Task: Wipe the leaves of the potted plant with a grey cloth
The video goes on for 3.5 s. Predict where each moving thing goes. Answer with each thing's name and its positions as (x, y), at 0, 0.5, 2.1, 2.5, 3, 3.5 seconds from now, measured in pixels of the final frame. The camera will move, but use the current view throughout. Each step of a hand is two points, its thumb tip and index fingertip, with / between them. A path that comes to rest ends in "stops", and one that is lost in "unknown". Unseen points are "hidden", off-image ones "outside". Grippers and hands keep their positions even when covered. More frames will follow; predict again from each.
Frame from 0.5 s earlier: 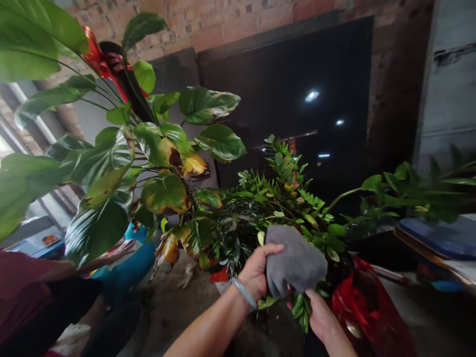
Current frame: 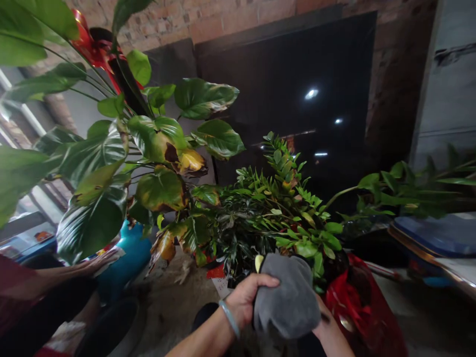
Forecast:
grey cloth with yellow underside: (287, 296) (299, 279) (230, 292) (217, 258) (209, 264) (220, 275)
left hand: (278, 279)/(286, 280) (289, 269)/(293, 267) (223, 322)/(244, 309) (212, 253)/(219, 251) unknown
right hand: (287, 280)/(289, 289) (299, 286)/(300, 283) unknown

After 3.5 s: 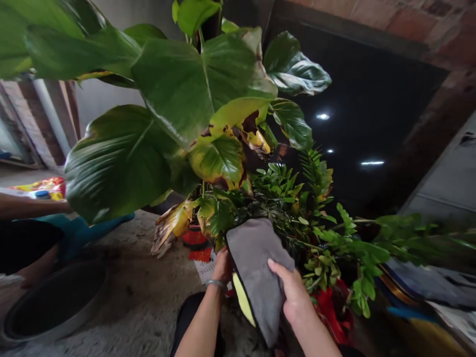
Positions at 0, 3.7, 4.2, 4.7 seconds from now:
grey cloth with yellow underside: (257, 275) (251, 343) outside outside
left hand: (238, 242)/(237, 242) (257, 260)/(251, 268) (383, 321)/(383, 307) (287, 299)/(293, 288)
right hand: (269, 266)/(272, 262) (268, 347)/(267, 345) unknown

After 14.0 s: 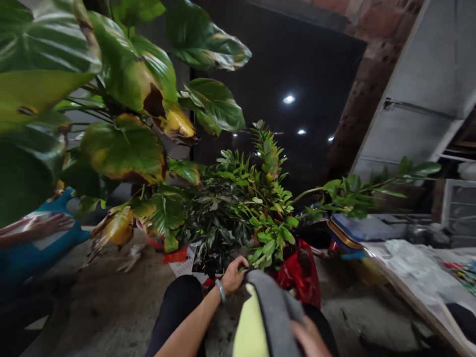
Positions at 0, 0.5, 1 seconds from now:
grey cloth with yellow underside: (266, 317) (265, 295) (292, 262)
right hand: (288, 318)/(290, 310) (281, 271)/(285, 264) (291, 253)/(299, 248)

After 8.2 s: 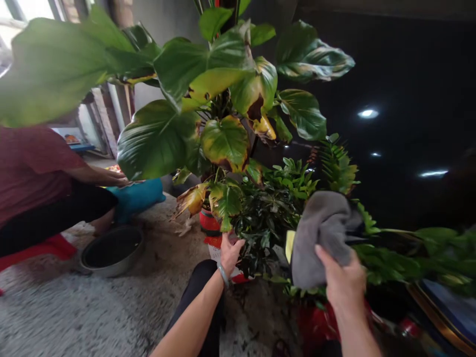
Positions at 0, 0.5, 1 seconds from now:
grey cloth with yellow underside: (323, 238) (257, 236) (276, 312)
right hand: (315, 250)/(325, 251) (274, 239)/(280, 231) (301, 321)/(296, 299)

